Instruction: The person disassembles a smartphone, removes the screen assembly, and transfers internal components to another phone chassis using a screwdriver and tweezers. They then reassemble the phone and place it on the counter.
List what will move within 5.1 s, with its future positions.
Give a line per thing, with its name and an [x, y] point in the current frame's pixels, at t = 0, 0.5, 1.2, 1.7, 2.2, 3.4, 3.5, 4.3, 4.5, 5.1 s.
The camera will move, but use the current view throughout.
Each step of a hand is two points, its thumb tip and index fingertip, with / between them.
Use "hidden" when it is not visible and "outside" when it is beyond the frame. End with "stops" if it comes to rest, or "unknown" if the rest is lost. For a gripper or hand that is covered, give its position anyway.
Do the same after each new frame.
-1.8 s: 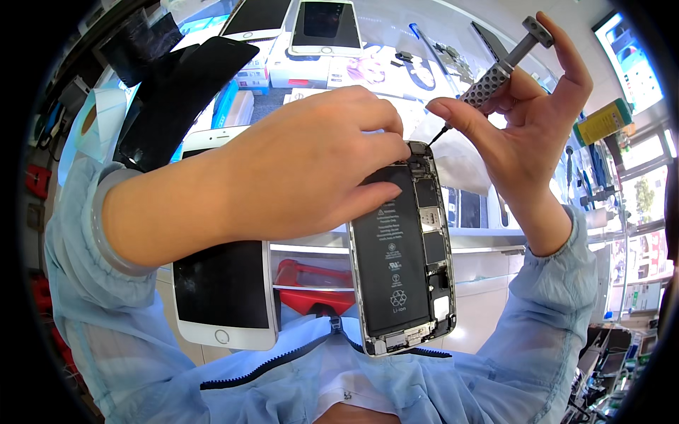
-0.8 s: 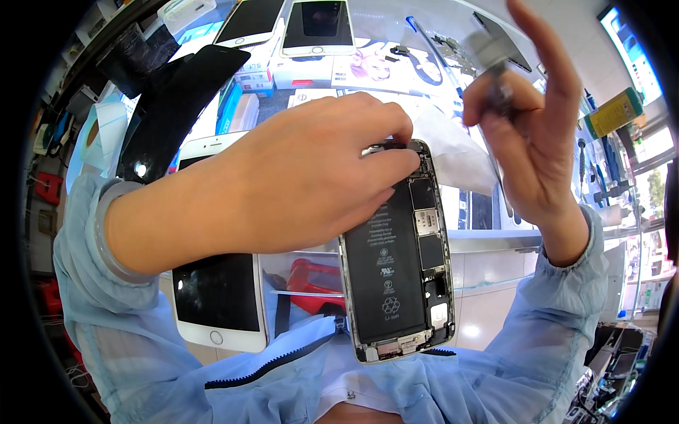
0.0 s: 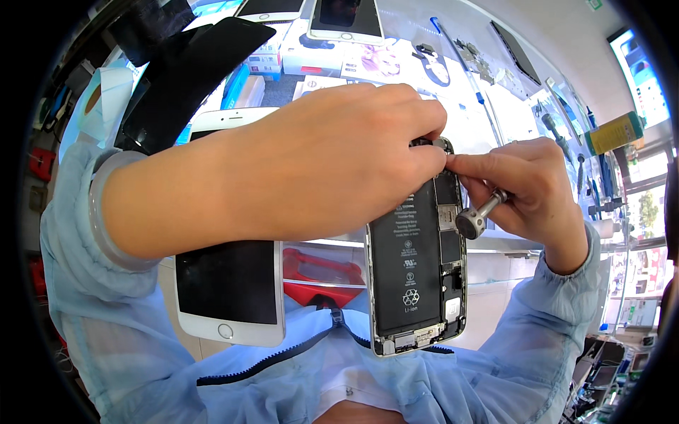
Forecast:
silver precision screwdriver: [492, 201] [498, 184] [482, 169] [476, 166] [478, 166] [500, 284] [499, 284] [505, 296] [504, 289] [528, 213]
phone chassis with black battery: [417, 252] [414, 247] [406, 242] [403, 238] [397, 236] [405, 236] [405, 236] [409, 238] [406, 238] [394, 227]
left hand: [388, 179]/[426, 157] [388, 177]/[429, 159] [386, 279]/[434, 257] [385, 276]/[430, 253] [383, 269]/[420, 250] [379, 271]/[399, 254] [378, 271]/[399, 254] [386, 269]/[419, 256] [387, 273]/[421, 260] [414, 186]/[442, 160]
right hand: [476, 190]/[457, 164] [475, 180]/[462, 161] [468, 175]/[452, 158] [475, 170]/[445, 153] [476, 174]/[448, 154] [462, 273]/[456, 259] [461, 272]/[457, 259] [467, 283]/[465, 265] [467, 284]/[462, 267] [489, 200]/[492, 192]

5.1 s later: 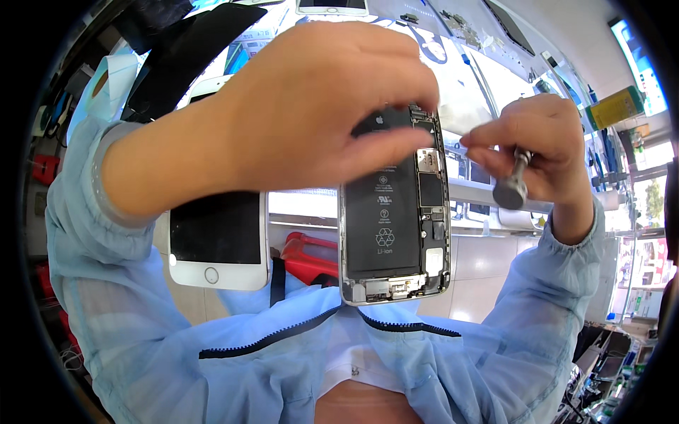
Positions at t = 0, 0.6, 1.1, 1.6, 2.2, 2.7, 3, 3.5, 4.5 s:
silver precision screwdriver: [520, 164] [498, 195] [340, 312] [414, 104] [468, 31] [513, 16] [550, 79] [552, 92] [478, 157]
white phone screen assembly: [333, 4] [333, 4] [333, 4] [333, 4] outside outside outside outside outside
left hand: [397, 134]/[421, 106] [365, 67]/[328, 58] [320, 48]/[291, 42] [313, 25]/outside outside outside [398, 0]/outside [384, 75]/[316, 79] [371, 73]/[323, 68]
right hand: [479, 153]/[480, 144] [459, 192]/[453, 167] [344, 283]/[342, 252] [351, 163]/[370, 48] [440, 43]/[457, 26] [448, 16]/outside [453, 36]/[461, 13] [487, 60]/[489, 55] [439, 129]/[430, 105]

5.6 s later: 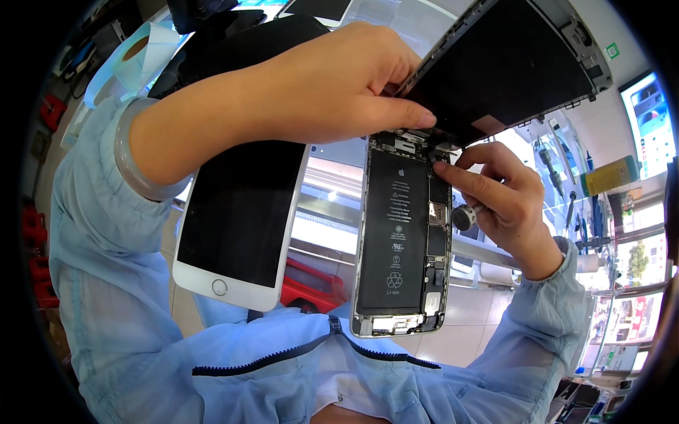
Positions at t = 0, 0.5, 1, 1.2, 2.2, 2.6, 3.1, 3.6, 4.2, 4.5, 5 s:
silver precision screwdriver: [473, 212] [472, 215] [470, 216] [472, 212] [478, 204] [485, 211] [477, 214] [498, 195] [480, 219] [496, 200] [484, 213]
white phone screen assembly: [501, 69] [488, 64] [494, 69] [493, 67] [492, 69] [500, 70] [499, 75] [493, 69] [500, 71] stops
left hand: [438, 134]/[367, 121] [437, 127]/[367, 111] [437, 129]/[370, 115] [431, 127]/[363, 110] [422, 124]/[357, 114] [433, 126]/[370, 119] [435, 128]/[369, 115] [432, 130]/[364, 110] [434, 126]/[373, 113] [434, 124]/[369, 112] [437, 124]/[382, 122]
right hand: [470, 184]/[443, 167] [471, 185]/[440, 163] [470, 189]/[440, 167] [471, 192]/[441, 169] [457, 176]/[444, 160] [457, 185]/[447, 171] [463, 191]/[445, 176] [477, 179]/[469, 166] [462, 187]/[459, 173] stops

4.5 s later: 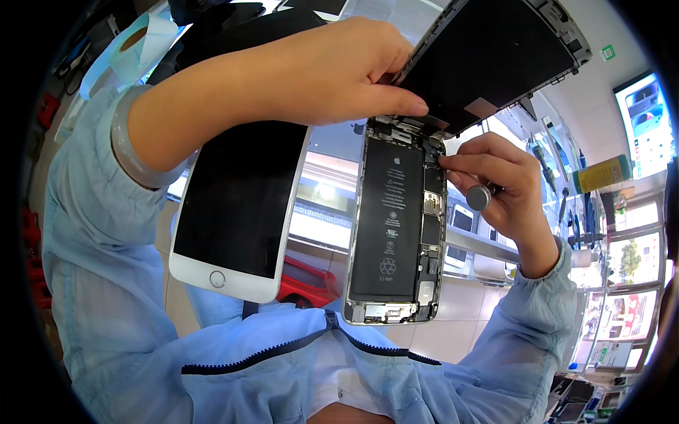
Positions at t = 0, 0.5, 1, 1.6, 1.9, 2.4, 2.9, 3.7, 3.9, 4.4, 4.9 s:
silver precision screwdriver: [486, 193] [474, 206] [458, 216] [474, 206] [467, 204] [476, 201] [595, 205] [462, 314] [534, 217] [518, 198] [516, 199]
phone chassis with black battery: [401, 220] [401, 220] [401, 220] [401, 220] [401, 220] [401, 220] [401, 220] [405, 229] [404, 228] [404, 228] [402, 252]
white phone screen assembly: [490, 58] [490, 63] [490, 63] [489, 64] [489, 66] [492, 67] [493, 110] [407, 214] [404, 210] [419, 263] [412, 286]
left hand: [422, 115]/[356, 101] [425, 114]/[369, 112] [426, 116]/[369, 110] [423, 120]/[349, 109] [423, 120]/[352, 109] [421, 119]/[353, 109] [406, 134]/[395, 123] [365, 211]/[410, 120] [362, 228]/[415, 123] [342, 385]/[366, 337] [377, 300]/[394, 290]
right hand: [453, 177]/[450, 165] [449, 178]/[451, 165] [455, 185]/[451, 169] [453, 179]/[452, 168] [452, 180]/[447, 170] [455, 178]/[453, 171] [563, 157]/[566, 136] [454, 299]/[463, 280] [520, 213]/[535, 199] [518, 197]/[524, 184] [431, 315]/[464, 279]

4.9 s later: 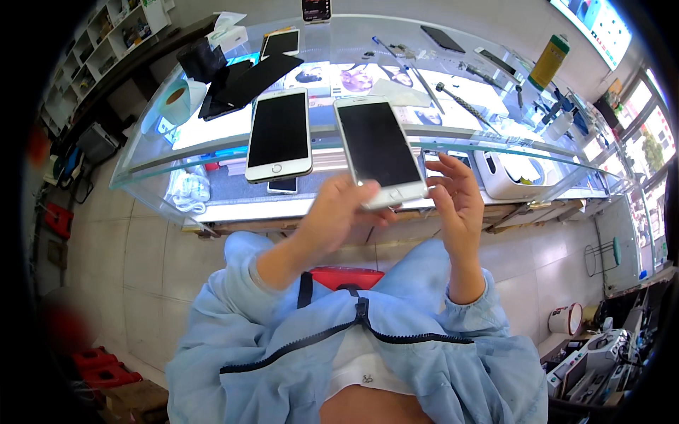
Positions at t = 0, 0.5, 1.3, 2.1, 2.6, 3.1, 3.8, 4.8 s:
phone chassis with black battery: [380, 153] [391, 224] [357, 251] [357, 254] [351, 247] [358, 244] [364, 238] [350, 232]
white phone screen assembly: [379, 147] [387, 222] [355, 247] [354, 250] [348, 244] [356, 246] [363, 238] [349, 234]
left hand: [375, 185]/[392, 187] [396, 271]/[402, 234] [329, 255]/[334, 201] [331, 264]/[330, 203] [327, 249]/[324, 198] [347, 238]/[342, 227] [337, 226]/[336, 219] [328, 219]/[322, 205]
right hand: [428, 193]/[439, 159] [389, 282]/[402, 219] [381, 301]/[370, 247] [389, 300]/[372, 247] [381, 294]/[361, 242] [385, 264]/[365, 234] [386, 224]/[390, 200] [380, 250]/[381, 241]

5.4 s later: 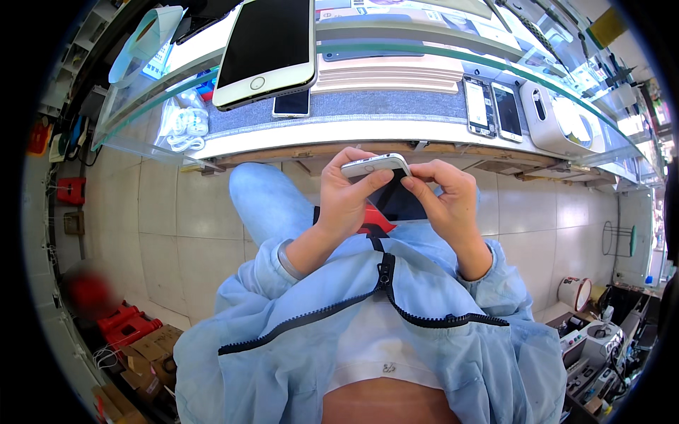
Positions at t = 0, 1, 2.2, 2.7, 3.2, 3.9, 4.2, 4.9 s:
phone chassis with black battery: [384, 189] [398, 191] [515, 122] [516, 111] hidden hidden hidden hidden
white phone screen assembly: [384, 191] [397, 194] [515, 120] [516, 110] hidden hidden hidden hidden
left hand: [385, 177]/[373, 159] [386, 168]/[392, 156] [377, 169]/[383, 157] [392, 205]/[395, 204] outside/[511, 11] outside outside outside
right hand: [405, 182]/[408, 170] [430, 172]/[430, 160] [516, 152]/[513, 146] [506, 144]/[501, 134] [477, 129]/[495, 71] outside outside outside

